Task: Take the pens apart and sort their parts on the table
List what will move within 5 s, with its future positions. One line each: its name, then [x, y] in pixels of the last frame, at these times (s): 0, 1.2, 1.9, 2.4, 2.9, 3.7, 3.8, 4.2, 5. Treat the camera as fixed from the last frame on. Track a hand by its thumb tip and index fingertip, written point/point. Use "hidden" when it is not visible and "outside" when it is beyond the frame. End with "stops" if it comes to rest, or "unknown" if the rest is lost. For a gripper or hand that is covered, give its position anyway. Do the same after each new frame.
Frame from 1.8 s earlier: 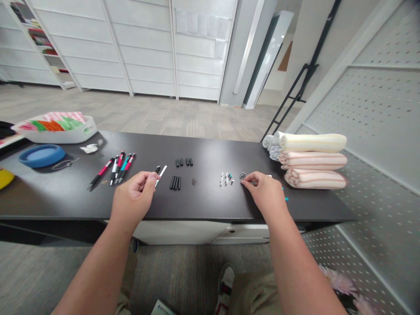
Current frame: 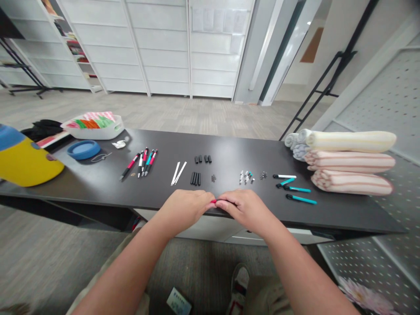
red pen barrel with black clip: [213, 202] [205, 207] [212, 211] [207, 214] [174, 201] [188, 195] [188, 196] [188, 194] [214, 192]
black rubber pen grip: hidden [213, 208] [220, 210] [216, 213] [225, 197] [214, 158] stops
black pen tip tube: hidden hidden hidden hidden [185, 195] [198, 186] [198, 186] [199, 184] [225, 191]
left hand: [212, 206]/[206, 208] [205, 211]/[199, 214] [212, 218]/[203, 219] [205, 219]/[197, 221] [176, 204]/[174, 211] [189, 197]/[194, 203] [189, 198]/[194, 203] [189, 197]/[194, 202] [217, 198]/[210, 193]
right hand: [217, 203]/[217, 209] [216, 211]/[214, 211] [215, 214]/[214, 216] [215, 216]/[214, 216] [226, 197]/[223, 203] [215, 160]/[216, 157] [213, 158]/[215, 159] [213, 152]/[215, 154] [228, 185]/[238, 202]

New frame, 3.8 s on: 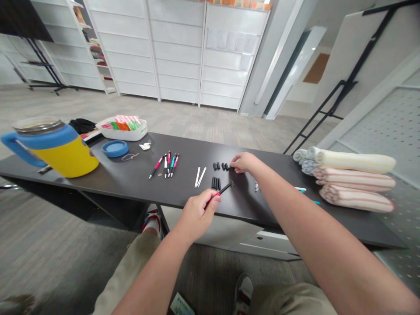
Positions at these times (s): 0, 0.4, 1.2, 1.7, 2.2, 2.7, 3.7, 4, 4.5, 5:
red pen barrel with black clip: [215, 196] [216, 195] [236, 195] [230, 196] [229, 199] [230, 200] [227, 196] [222, 194] [212, 189] [205, 184]
black pen tip tube: [224, 188] [225, 187] [250, 195] [243, 194] [238, 198] [239, 199] [246, 195] [248, 193] [249, 189] [234, 192]
white ink refill: hidden hidden hidden hidden hidden hidden [234, 196] [233, 194] [226, 187] [220, 177]
left hand: [218, 197]/[220, 204] [218, 197]/[219, 202] [239, 200]/[231, 196] [231, 199]/[225, 202] [229, 201]/[221, 203] [230, 202]/[225, 204] [225, 195]/[222, 205] [222, 196]/[229, 192] [213, 190]/[219, 189] [210, 183]/[213, 181]
right hand: [229, 165]/[231, 166] [230, 159]/[232, 161] [250, 190]/[257, 206] [242, 197]/[240, 198] [239, 200]/[236, 201] [239, 201]/[235, 203] [242, 198]/[240, 197] [244, 197]/[241, 195] [248, 191]/[243, 190] [232, 193]/[230, 192]

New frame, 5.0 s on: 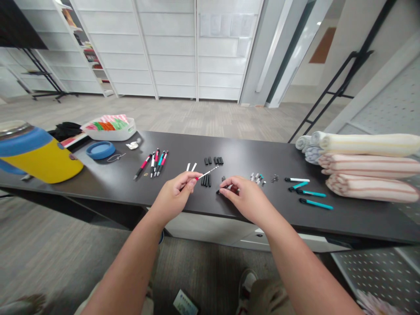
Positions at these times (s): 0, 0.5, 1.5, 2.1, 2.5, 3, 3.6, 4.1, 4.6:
red pen barrel with black clip: [190, 182] [188, 181] [187, 181] [196, 189] [194, 185] [194, 185] [194, 184] [191, 185] [171, 175]
black pen tip tube: [222, 189] [212, 184] [208, 179] stops
white ink refill: [207, 173] [205, 171] [204, 171] [214, 184] [211, 179] [210, 178] [211, 178] [210, 183] [198, 180]
left hand: [195, 181]/[200, 178] [192, 181]/[199, 177] [192, 181]/[198, 176] [200, 188]/[207, 189] [198, 185]/[204, 184] [198, 185]/[203, 183] [197, 185]/[204, 183] [193, 186]/[200, 185] [176, 176]/[180, 174]
right hand: [222, 190]/[221, 190] [217, 183]/[217, 173] [214, 189]/[210, 188] [227, 178]/[225, 181] [233, 181]/[232, 180] [232, 182]/[231, 182] [228, 178]/[226, 179] [222, 182]/[221, 183] [202, 190]/[199, 187]

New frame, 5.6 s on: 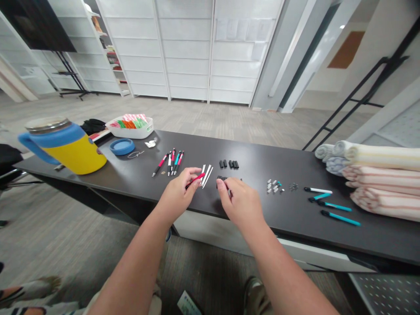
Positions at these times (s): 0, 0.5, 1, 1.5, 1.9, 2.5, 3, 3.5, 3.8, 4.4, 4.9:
red pen barrel with black clip: [196, 179] [230, 191] [236, 184] [236, 187] [228, 186] [229, 179] stops
left hand: [200, 181]/[202, 172] [229, 198]/[228, 189] [239, 187]/[239, 182] [229, 188]/[235, 184] [236, 193]/[234, 189] [234, 179]/[232, 177] [233, 176]/[231, 174] [231, 174]/[225, 172] stops
right hand: [219, 183]/[222, 193] [241, 192]/[237, 196] [240, 190]/[235, 194] [241, 191]/[236, 186] [237, 194]/[233, 194] [237, 194]/[234, 204] [242, 191]/[239, 205] [241, 189]/[238, 200] [239, 190]/[237, 192] stops

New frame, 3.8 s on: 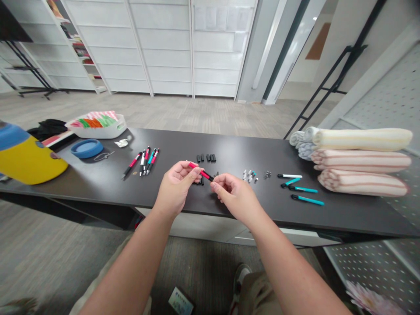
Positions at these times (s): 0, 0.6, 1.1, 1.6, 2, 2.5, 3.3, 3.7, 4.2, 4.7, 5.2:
red pen barrel with black clip: [201, 171] [201, 171] [201, 172] [201, 172] [198, 169] [198, 170] [200, 170] [200, 171] [211, 178] [216, 186] [222, 188]
silver pen click button: hidden hidden hidden hidden [216, 181] [240, 182] [257, 183] stops
left hand: [201, 169]/[197, 168] [202, 169]/[198, 169] [202, 168]/[197, 170] [201, 168]/[196, 169] [197, 165]/[193, 167] [197, 166]/[194, 167] [199, 166]/[194, 167] [200, 167]/[195, 167] [210, 175]/[204, 172] [204, 170]/[216, 178] [207, 177]/[215, 181]
right hand: [212, 185]/[212, 187] [214, 184]/[211, 186] [212, 186]/[213, 184] [214, 184]/[213, 187] [216, 183]/[219, 183] [244, 185]/[242, 186] [261, 187]/[262, 179] [259, 185]/[264, 179] [224, 192]/[226, 179] [230, 189]/[225, 185] [235, 190]/[229, 186]

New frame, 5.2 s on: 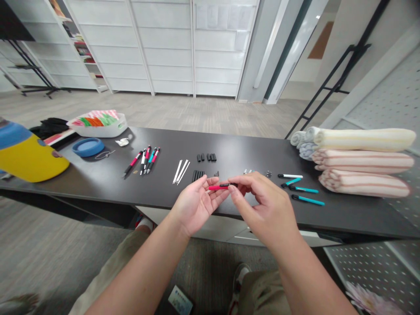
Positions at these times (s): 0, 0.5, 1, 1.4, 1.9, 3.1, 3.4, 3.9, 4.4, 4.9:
red pen barrel with black clip: [222, 187] [231, 178] [224, 188] [241, 181] [228, 198] [239, 195] [267, 182] [236, 188] [251, 184] [263, 186]
small white pen plunger: [211, 193] [207, 190] [212, 195] [211, 192] [211, 192] [220, 193] [220, 195] [221, 192] [238, 183] [252, 188]
left hand: [208, 176]/[215, 180] [208, 181]/[212, 176] [221, 189]/[226, 183] [210, 182]/[220, 177] [209, 182]/[219, 176] [217, 197]/[218, 199] [218, 198]/[218, 200] [218, 196]/[217, 198] stops
right hand: [235, 189]/[229, 185] [245, 182]/[243, 177] [227, 191]/[221, 186] [240, 184]/[237, 179] [219, 198]/[214, 194] [227, 190]/[226, 194] [277, 173]/[259, 178] [230, 186]/[228, 193] [241, 186]/[242, 188] [255, 188]/[258, 190]

